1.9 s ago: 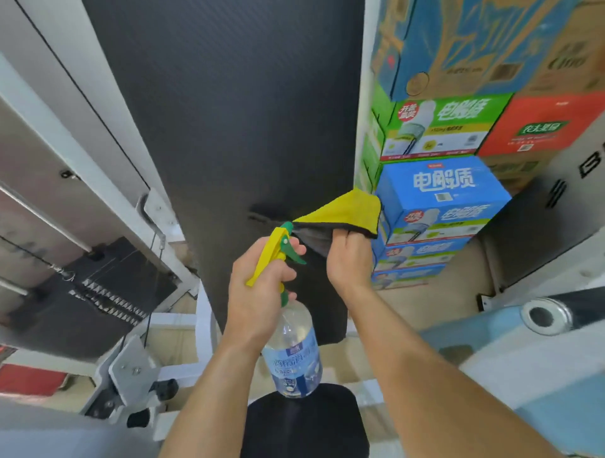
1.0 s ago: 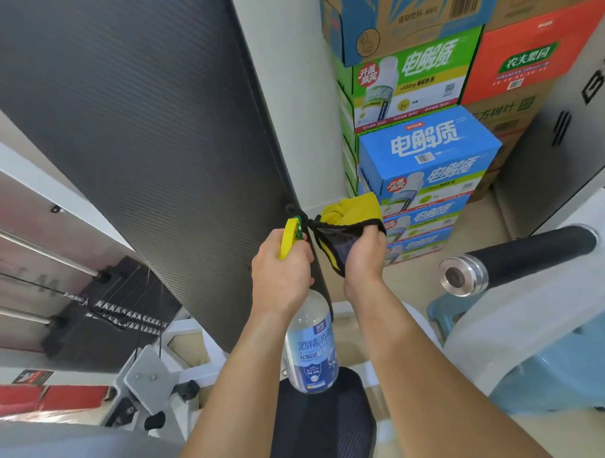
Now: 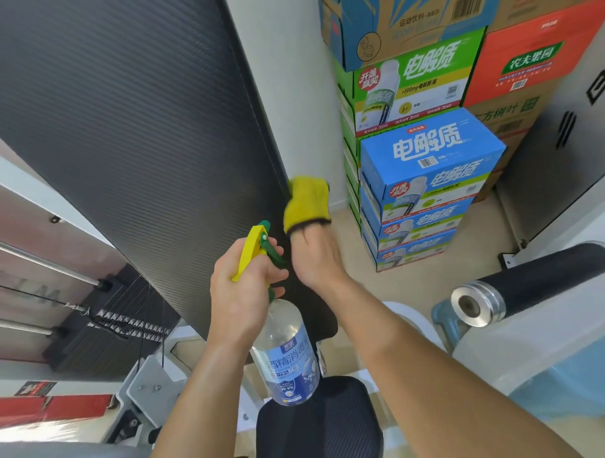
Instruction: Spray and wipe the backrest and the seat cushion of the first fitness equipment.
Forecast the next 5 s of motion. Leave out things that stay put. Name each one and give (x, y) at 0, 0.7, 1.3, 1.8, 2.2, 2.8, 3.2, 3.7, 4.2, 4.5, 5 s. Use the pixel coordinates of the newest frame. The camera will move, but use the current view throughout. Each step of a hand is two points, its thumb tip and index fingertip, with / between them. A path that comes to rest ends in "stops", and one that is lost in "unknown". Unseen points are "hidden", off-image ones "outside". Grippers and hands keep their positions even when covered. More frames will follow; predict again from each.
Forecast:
clear spray bottle with yellow and green trigger: (281, 332) (249, 364) (263, 399) (246, 415) (250, 409) (236, 401) (218, 411) (199, 430) (177, 442) (176, 443) (182, 416)
yellow and gray cleaning cloth: (307, 205) (302, 183) (340, 290) (340, 287) (316, 251) (283, 253) (270, 289) (268, 329) (232, 327) (244, 294) (241, 278)
left hand: (278, 271)/(283, 249) (244, 301)/(257, 278) (265, 343)/(278, 320) (251, 363)/(267, 337) (249, 349)/(258, 334) (229, 355)/(241, 340) (209, 367)/(222, 348) (190, 388)/(203, 366) (167, 398)/(175, 381) (167, 404)/(177, 385) (168, 380)/(179, 365)
right hand: (295, 222)/(291, 227) (277, 215)/(280, 210) (332, 299)/(329, 286) (334, 293)/(332, 278) (305, 263)/(326, 224) (271, 268)/(280, 232) (268, 312)/(264, 302) (268, 347)/(249, 336) (227, 348)/(201, 336) (243, 310)/(224, 292) (241, 288)/(226, 265)

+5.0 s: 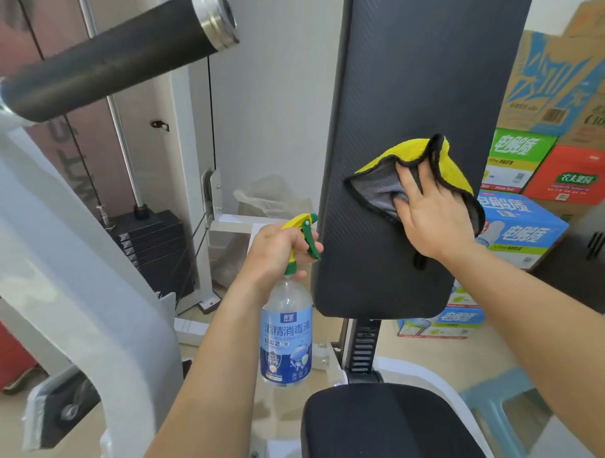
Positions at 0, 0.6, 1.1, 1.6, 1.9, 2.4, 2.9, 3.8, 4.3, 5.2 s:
clear spray bottle with yellow and green trigger: (287, 308) (278, 317) (271, 323) (265, 347) (265, 370) (271, 380) (278, 391) (362, 399) (365, 394) (339, 379)
yellow and gray cleaning cloth: (412, 179) (332, 154) (324, 231) (336, 241) (340, 283) (388, 285) (338, 278) (473, 333) (469, 324) (469, 275)
left hand: (300, 249)/(317, 239) (277, 260)/(291, 245) (267, 265)/(281, 247) (266, 282)/(281, 267) (275, 305)/(290, 291) (284, 316)/(299, 302) (293, 325)/(311, 311) (387, 337)/(396, 333) (388, 333)/(397, 327) (359, 319)/(372, 310)
right hand: (399, 195)/(405, 160) (320, 180)/(318, 167) (312, 267)/(332, 264) (306, 275)/(317, 272) (326, 318)/(332, 318) (400, 302)/(367, 290) (344, 310)/(318, 293) (488, 335)/(494, 324) (501, 301)/(479, 299) (468, 275)/(454, 284)

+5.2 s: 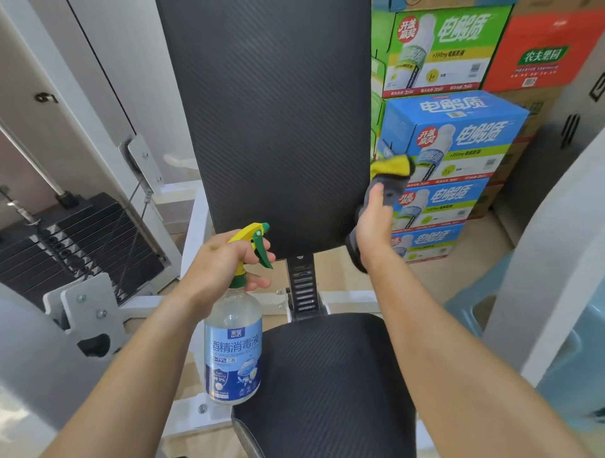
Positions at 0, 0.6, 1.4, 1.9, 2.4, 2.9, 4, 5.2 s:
clear spray bottle with yellow and green trigger: (233, 323) (251, 322) (170, 364) (178, 361) (145, 379) (163, 361) (142, 376) outside
yellow and gray cleaning cloth: (386, 189) (378, 207) (292, 244) (208, 186) (322, 259) (226, 252) (227, 257) hidden
left hand: (250, 260)/(268, 247) (270, 259)/(288, 248) (185, 296)/(195, 287) (187, 302)/(203, 286) (149, 319)/(167, 297) (164, 306)/(181, 284) (148, 319)/(167, 298) (211, 414)/(258, 385)
right hand: (380, 189)/(377, 202) (379, 192)/(383, 201) (302, 232)/(295, 229) (214, 197)/(213, 186) (319, 264)/(306, 256) (236, 250)/(226, 249) (250, 258)/(250, 259) unknown

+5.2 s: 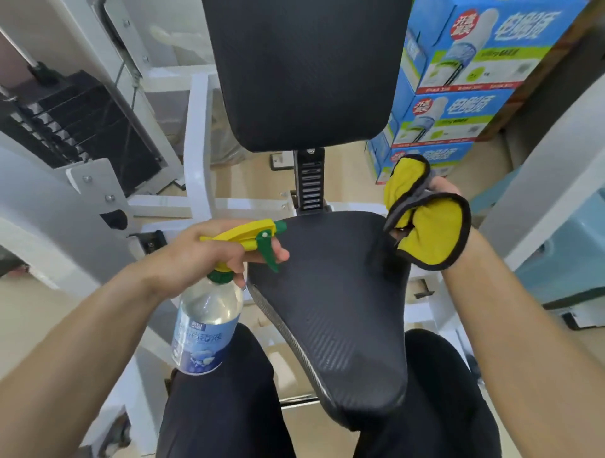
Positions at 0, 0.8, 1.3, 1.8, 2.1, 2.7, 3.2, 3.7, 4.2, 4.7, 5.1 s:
clear spray bottle with yellow and green trigger: (211, 304) (184, 359) (164, 343) (168, 318) (165, 320) (142, 333) (197, 379) (244, 401) (224, 408) (210, 392) (214, 372)
yellow and gray cleaning cloth: hidden hidden (310, 269) (288, 256) (279, 292) (253, 246) (250, 245) (249, 238) (237, 293) (235, 290) (248, 271)
left hand: (239, 269)/(280, 249) (246, 317)/(269, 311) (222, 295)/(254, 275) (222, 269)/(250, 253) (217, 270)/(245, 254) (182, 280)/(212, 262) (204, 315)/(220, 296) (244, 345)/(257, 327) (217, 355)/(233, 327) (201, 345)/(214, 319) (210, 322)/(220, 300)

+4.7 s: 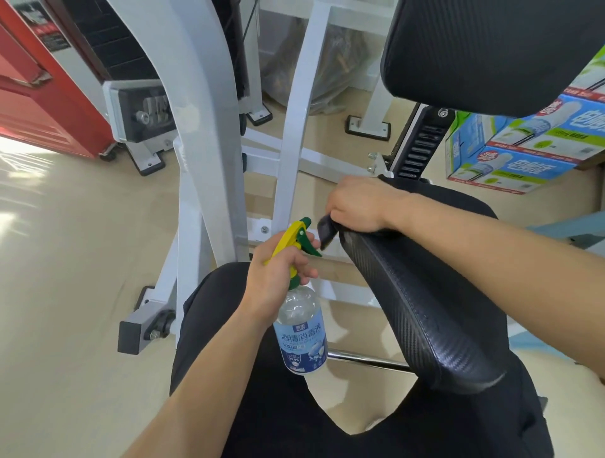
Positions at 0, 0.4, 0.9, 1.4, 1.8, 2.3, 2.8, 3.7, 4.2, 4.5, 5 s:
clear spray bottle with yellow and green trigger: (299, 310) (298, 295) (296, 272) (293, 273) (281, 266) (283, 265) (304, 336) (323, 381) outside outside (312, 426)
yellow and gray cleaning cloth: (329, 229) (344, 215) (378, 193) (370, 192) (334, 237) (331, 234) (363, 218) (385, 231) (409, 242) (450, 280) (428, 274)
left hand: (299, 266)/(315, 247) (305, 249)/(319, 232) (312, 230)/(332, 221) (311, 230)/(331, 224) (282, 221)/(298, 203) (292, 223)/(307, 206) (339, 307)/(359, 289) (369, 341)/(387, 316) (345, 407)/(363, 365) (332, 414)/(359, 388) (345, 374)/(370, 359)
right hand: (336, 208)/(347, 221) (342, 198)/(340, 208) (378, 179)/(372, 187) (371, 176)/(351, 181) (336, 217)/(340, 228) (333, 216)/(339, 228) (373, 209)/(348, 206) (399, 231)/(385, 208) (418, 238)/(412, 241) (452, 249)/(425, 242) (427, 278)/(423, 282)

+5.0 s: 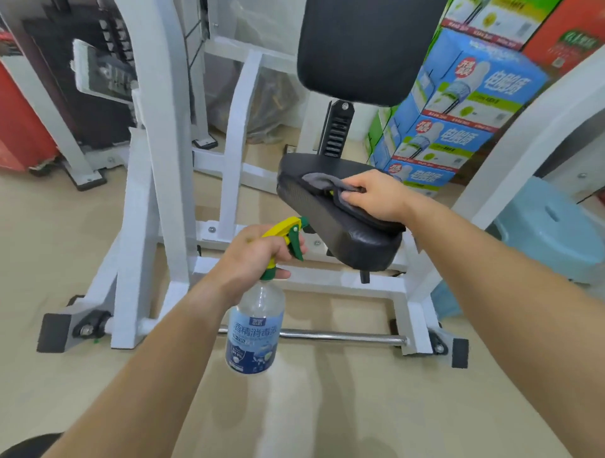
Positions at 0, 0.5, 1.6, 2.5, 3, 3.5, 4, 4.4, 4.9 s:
clear spray bottle with yellow and green trigger: (258, 307) (246, 308) (244, 303) (308, 344) (344, 348) (409, 350) (433, 348) (436, 357) (425, 334)
yellow and gray cleaning cloth: (342, 192) (309, 196) (319, 232) (366, 233) (407, 239) (440, 257) (449, 266) (410, 209) (393, 209)
left hand: (283, 256)/(303, 242) (270, 263)/(292, 245) (265, 261)/(290, 243) (329, 297)/(352, 273) (369, 291)/(388, 270) (418, 277)/(422, 275) (441, 274)/(433, 274) (435, 276)/(440, 273) (432, 260)/(445, 245)
right hand: (341, 194)/(341, 202) (328, 200)/(314, 198) (322, 229)/(312, 232) (377, 246)/(373, 224) (435, 230)/(421, 222) (479, 231)/(453, 228) (481, 233)/(459, 235) (417, 211)/(409, 192) (400, 204)/(398, 183)

